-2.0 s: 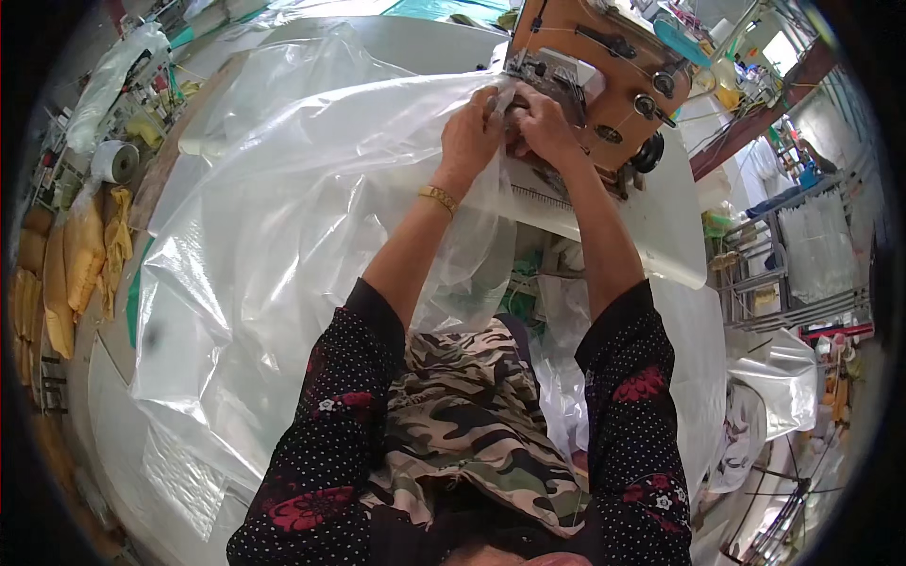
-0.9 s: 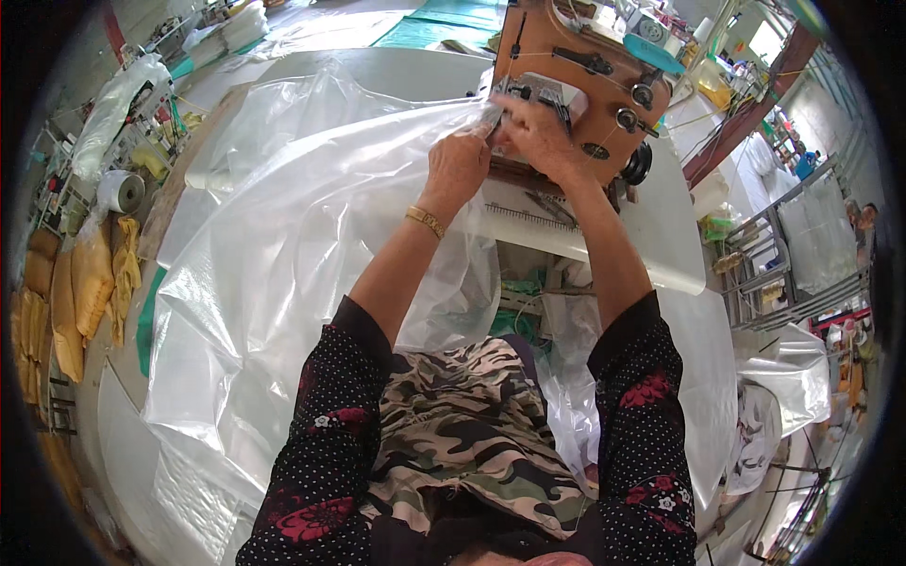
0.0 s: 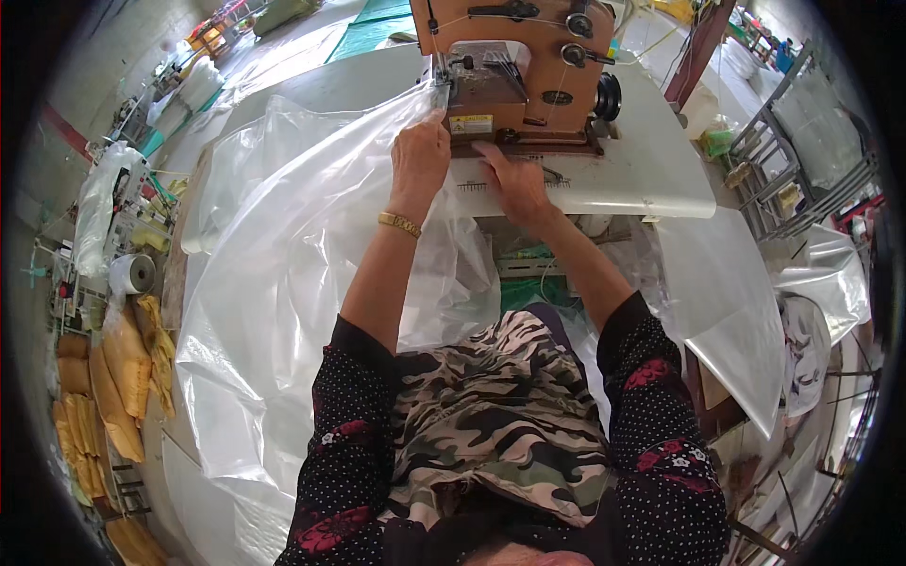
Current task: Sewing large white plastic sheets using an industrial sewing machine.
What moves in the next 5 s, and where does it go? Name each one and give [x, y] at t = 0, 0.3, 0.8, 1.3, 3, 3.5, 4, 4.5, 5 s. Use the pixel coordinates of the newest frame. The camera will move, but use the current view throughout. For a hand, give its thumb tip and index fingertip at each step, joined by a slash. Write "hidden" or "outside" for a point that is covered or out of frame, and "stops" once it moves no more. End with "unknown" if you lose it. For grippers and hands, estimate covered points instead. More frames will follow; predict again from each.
large translucent white plastic sheet: [297, 262] [296, 257] [310, 275] [314, 301] [323, 331] [318, 320] [284, 276] [305, 290] [297, 299]
left hand: [441, 125]/[442, 114] [442, 112]/[442, 104] [456, 192]/[430, 163] [395, 359]/[379, 344] [433, 306]/[431, 305] [428, 308]/[429, 306] [373, 301]/[371, 297] [393, 313]/[395, 307] [400, 316]/[390, 285]
right hand: [482, 161]/[477, 142] [479, 173]/[477, 160] [480, 215]/[487, 219] [464, 235]/[469, 220] [452, 334]/[466, 331] [433, 373]/[437, 361] [326, 317]/[314, 303] [433, 165]/[433, 157] [411, 277]/[398, 257]

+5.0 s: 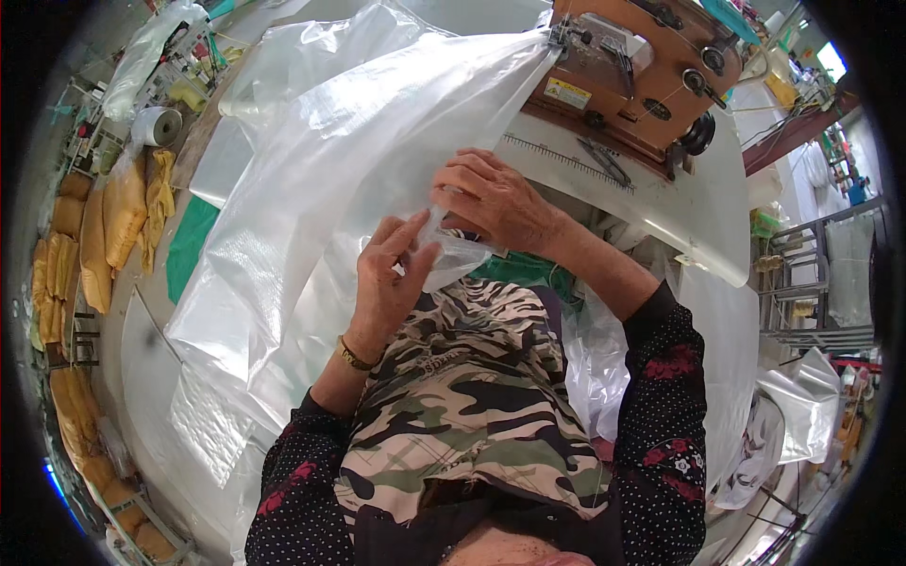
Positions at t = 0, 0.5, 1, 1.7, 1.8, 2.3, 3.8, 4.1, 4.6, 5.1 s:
large translucent white plastic sheet: [326, 191] [326, 176] [319, 171] [315, 176] [319, 175] [331, 176] [403, 111] [389, 110] [349, 149] [348, 174]
left hand: [425, 246]/[429, 212] [418, 214]/[417, 213] [394, 215]/[405, 187] [405, 208]/[422, 174] [417, 210]/[429, 180] [417, 216]/[429, 196] [507, 140]/[521, 121] [533, 127]/[539, 100] [394, 248]/[383, 228] [321, 281]/[332, 285]
right hand: [453, 212]/[447, 187] [494, 129]/[499, 116] [514, 90]/[521, 83] [519, 74]/[527, 67] [523, 76]/[532, 67] [519, 73]/[535, 61] [537, 92]/[541, 67] [539, 94]/[542, 64] [515, 197]/[525, 173] [536, 273]/[540, 272]

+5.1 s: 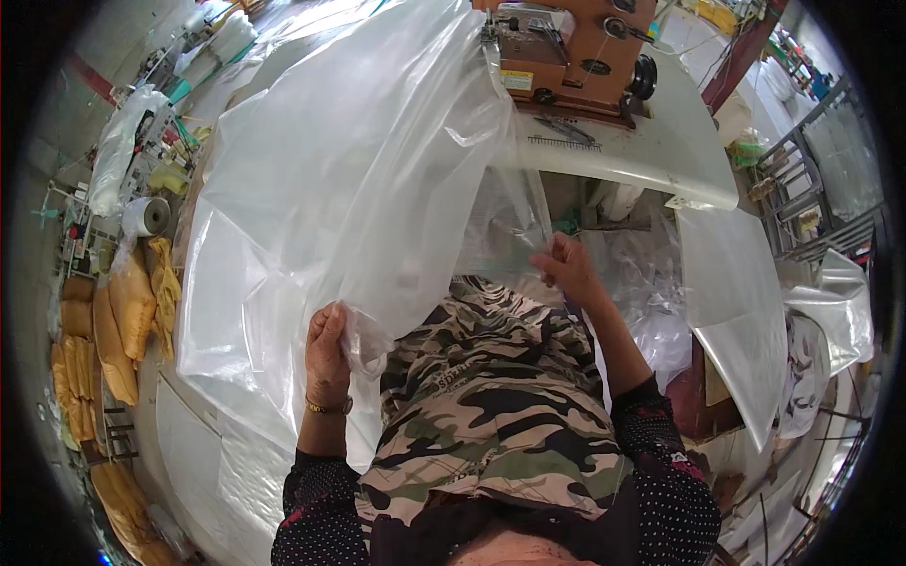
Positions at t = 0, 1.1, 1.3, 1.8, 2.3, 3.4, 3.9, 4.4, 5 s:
large translucent white plastic sheet: [340, 205] [351, 204] [341, 216] [343, 231] [333, 241] [318, 206] [317, 261] [313, 259] [305, 250]
left hand: [336, 308]/[348, 309] [469, 267]/[453, 258] [452, 261]/[446, 261] [465, 261]/[459, 260] [457, 261]/[456, 264] [433, 259]/[438, 250] [435, 255]/[434, 248] [441, 244]/[438, 223] [440, 229]/[440, 196]
right hand: [537, 255]/[541, 254] [454, 314]/[452, 303] [529, 246]/[532, 241] [484, 300]/[497, 295] [453, 339]/[462, 328] [371, 215]/[363, 209] [464, 186]/[453, 178] [467, 210]/[459, 205] [456, 161]/[467, 143]

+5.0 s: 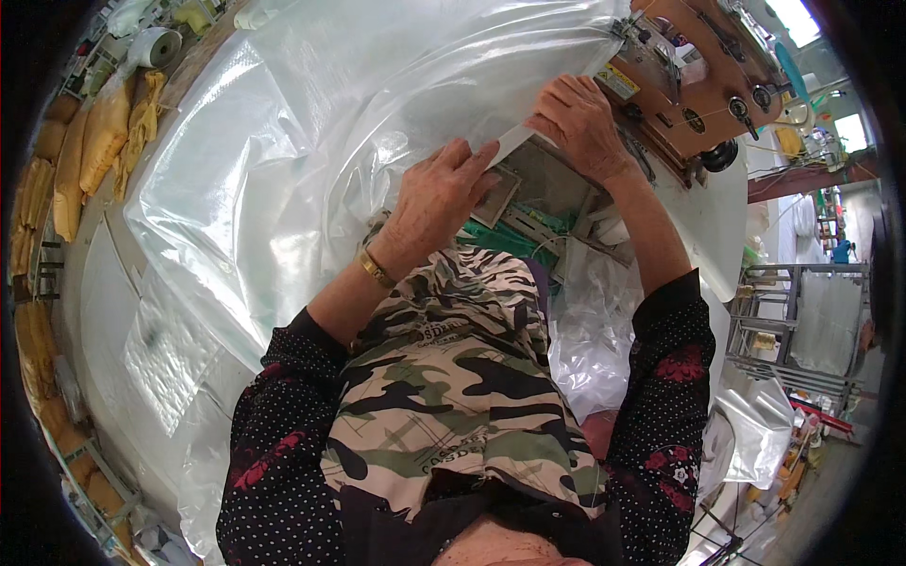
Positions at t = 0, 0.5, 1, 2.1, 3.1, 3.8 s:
large translucent white plastic sheet: [319, 134] [319, 133] [403, 89] [399, 88] [388, 56] [397, 62]
left hand: [477, 179]/[497, 147] [480, 162]/[491, 146] [503, 204]/[521, 191] [470, 184]/[472, 142] [228, 165]/[236, 146] [239, 160]/[242, 146]
right hand: [528, 123]/[547, 112] [566, 81]/[584, 73] [577, 81]/[587, 70] [583, 130]/[593, 117] [424, 99]/[399, 111] [506, 103]/[512, 76]

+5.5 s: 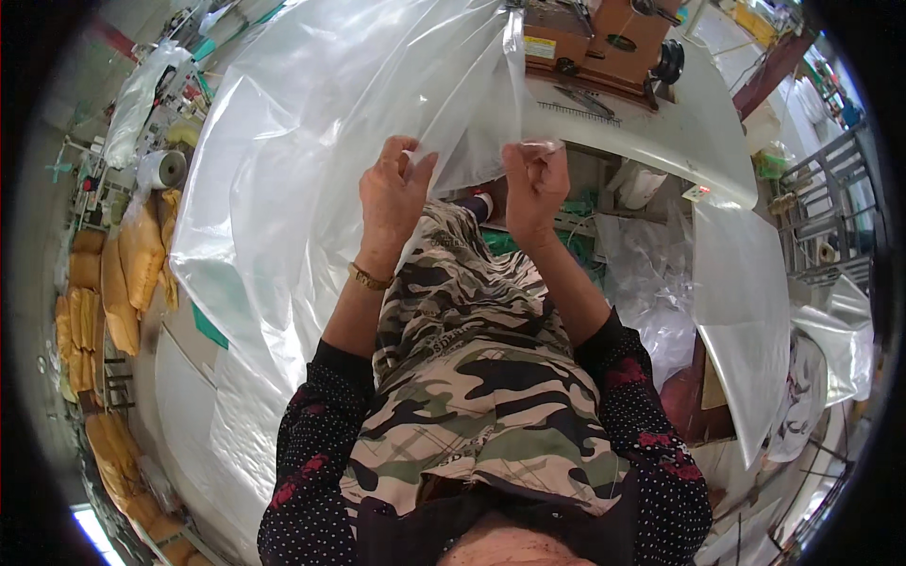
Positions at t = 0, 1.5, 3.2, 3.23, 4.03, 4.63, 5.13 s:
large translucent white plastic sheet: [319, 163] [296, 196] [307, 209] [306, 211] [309, 195] [358, 104] [351, 97]
left hand: [430, 159]/[414, 154] [428, 129]/[434, 143] [469, 179]/[456, 158] [466, 175]/[454, 153] [461, 150]/[465, 132] [477, 170]/[485, 156] [488, 115]/[486, 113]
right hand: [508, 150]/[514, 141] [450, 169]/[434, 148] [484, 167]/[473, 160] [483, 167]/[473, 159] [483, 98]/[482, 93] [503, 59]/[509, 45] [515, 59]/[509, 43]

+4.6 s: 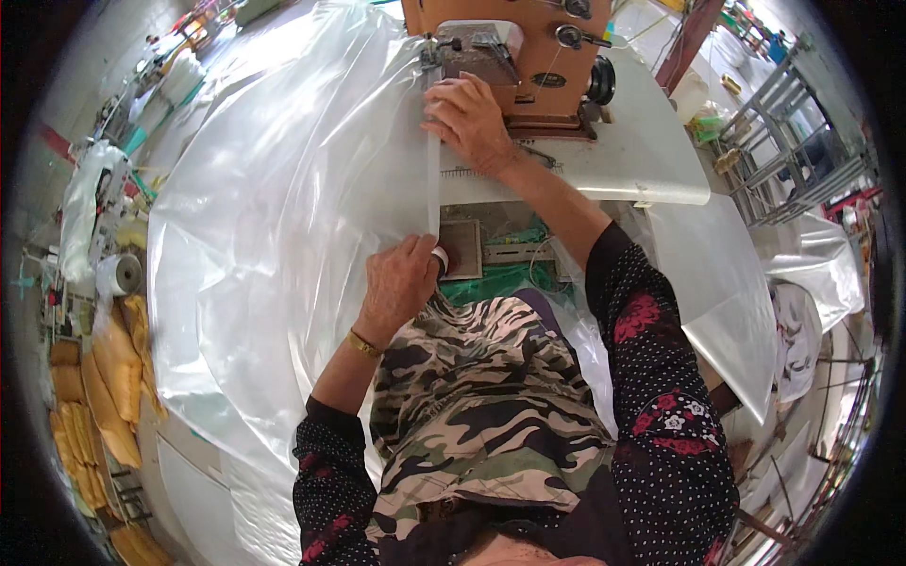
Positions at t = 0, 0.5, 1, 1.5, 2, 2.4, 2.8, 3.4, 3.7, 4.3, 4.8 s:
large translucent white plastic sheet: [290, 219] [281, 211] [279, 237] [280, 229] [278, 225] [284, 229] [276, 217] [275, 231] [274, 232] [271, 234] [263, 235]
left hand: [425, 258]/[430, 243] [423, 196]/[421, 195] [431, 138]/[427, 126] [419, 145]/[419, 140] [429, 150]/[426, 140] [434, 164]/[432, 148] [429, 133]/[429, 124] [431, 127]/[426, 129] [430, 112]/[424, 117] [429, 110]/[422, 117] [396, 91]/[378, 73]
right hand: [425, 129]/[428, 113] [437, 125]/[428, 109] [443, 108]/[430, 89] [438, 107]/[432, 92] [435, 116]/[432, 93] [438, 121]/[429, 95] [437, 117]/[431, 87] [441, 115]/[432, 89] [438, 109]/[433, 84] [441, 109]/[437, 91] [447, 103]/[441, 90]

